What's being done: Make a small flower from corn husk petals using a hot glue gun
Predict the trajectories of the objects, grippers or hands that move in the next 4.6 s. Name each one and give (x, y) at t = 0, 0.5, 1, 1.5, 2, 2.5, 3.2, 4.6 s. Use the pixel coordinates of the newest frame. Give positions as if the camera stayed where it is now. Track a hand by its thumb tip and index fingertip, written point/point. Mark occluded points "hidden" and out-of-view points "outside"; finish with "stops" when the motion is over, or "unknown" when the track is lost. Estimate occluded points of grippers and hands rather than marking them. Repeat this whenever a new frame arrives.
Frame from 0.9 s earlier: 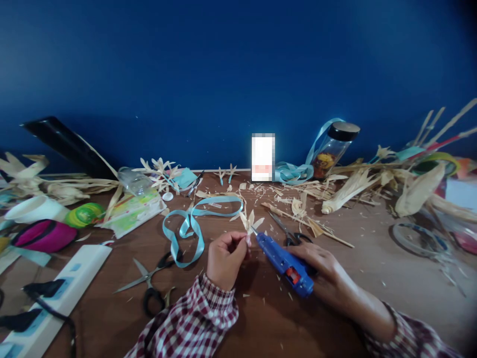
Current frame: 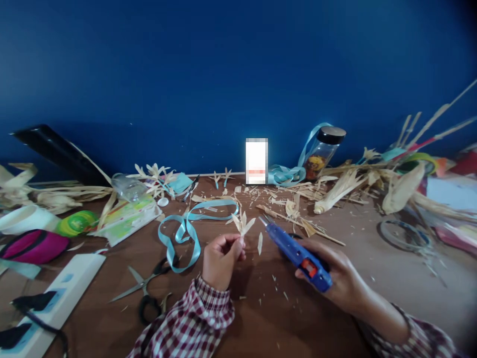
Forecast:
blue hot glue gun: (298, 256) (415, 249) (413, 259) stops
small corn husk flower: (242, 226) (247, 228) (244, 226) (238, 225) (245, 233) stops
left hand: (244, 239)/(242, 240) (251, 240)/(247, 240) (247, 238)/(244, 239) (241, 236)/(240, 236) (251, 242)/(248, 243) stops
right hand: (301, 270)/(294, 244) (424, 267)/(428, 245) (385, 263)/(378, 256) (264, 239)/(260, 238) (263, 242)/(266, 241) (264, 241)/(265, 238) (254, 245)/(257, 246) (259, 244)/(261, 243)

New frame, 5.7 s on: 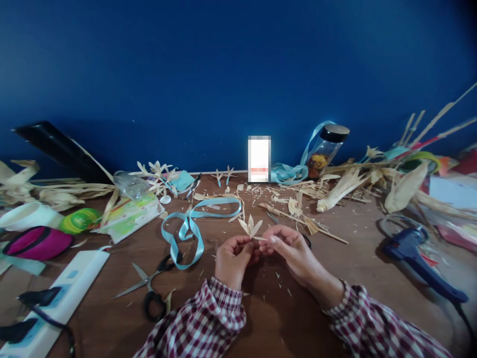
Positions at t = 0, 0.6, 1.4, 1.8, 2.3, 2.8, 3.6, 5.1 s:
left hand: (258, 241)/(252, 240) (263, 247)/(257, 243) (265, 249)/(261, 247) (266, 250)/(263, 247) (265, 246)/(262, 248) (260, 243)/(258, 246) stops
right hand: (266, 238)/(265, 239) (269, 238)/(273, 234) (268, 239)/(273, 234) (268, 240)/(273, 233) (267, 240)/(272, 234) (270, 233)/(270, 224) (263, 239)/(267, 230) (261, 244)/(265, 236)

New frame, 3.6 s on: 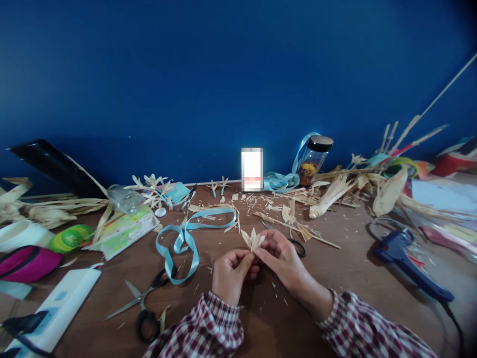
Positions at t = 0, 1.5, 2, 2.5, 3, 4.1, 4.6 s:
right hand: (257, 249)/(261, 239) (255, 254)/(260, 245) (254, 256)/(260, 248) (254, 256)/(261, 249) (253, 257)/(261, 249) (257, 250)/(261, 256) (260, 248)/(260, 242)

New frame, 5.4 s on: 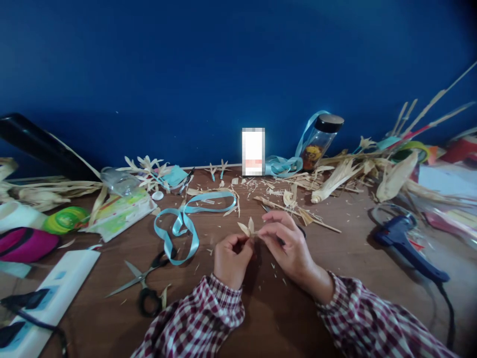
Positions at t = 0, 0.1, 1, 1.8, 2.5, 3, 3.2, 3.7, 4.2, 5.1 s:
right hand: (266, 234)/(260, 236) (266, 236)/(260, 237) (261, 243)/(253, 243) (261, 238)/(260, 239) (265, 229)/(264, 226) (263, 236)/(259, 233) (266, 231)/(260, 234) (262, 233)/(260, 236) (264, 229)/(263, 229) (258, 237)/(257, 233)

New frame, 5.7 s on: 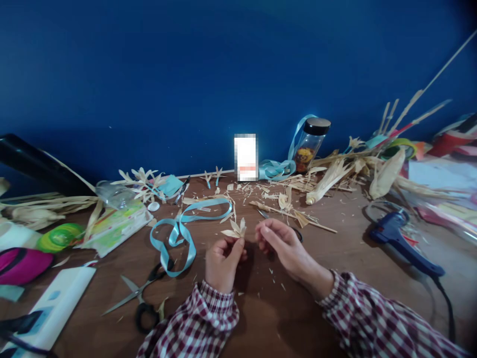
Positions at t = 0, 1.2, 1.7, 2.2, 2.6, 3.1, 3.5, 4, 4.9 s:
small corn husk flower: (237, 231) (233, 229) (236, 230) (244, 234) (232, 234) (236, 238) (245, 247) (245, 249) (263, 264)
left hand: (244, 239)/(242, 244) (243, 237)/(239, 241) (245, 237)/(241, 242) (249, 242)/(247, 247) (239, 240)/(238, 246) (236, 246)/(238, 245) (241, 254)/(244, 251) (240, 255)/(243, 253) (253, 267)/(257, 264)

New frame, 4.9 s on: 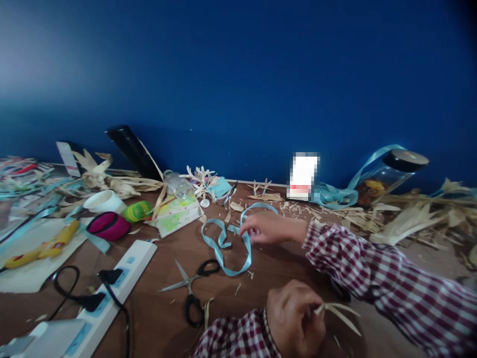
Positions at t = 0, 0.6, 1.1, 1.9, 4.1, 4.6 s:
small corn husk flower: (331, 309) (335, 311) (339, 312) (293, 262) (332, 293) (330, 290)
left hand: (315, 306)/(323, 306) (320, 312)/(327, 308) (321, 316)/(329, 311) (303, 274)/(299, 268) (339, 310)/(339, 299) (339, 306)/(336, 301)
right hand: (250, 240)/(241, 238) (279, 229)/(278, 231) (278, 233)/(275, 235) (323, 301)/(317, 297) unknown

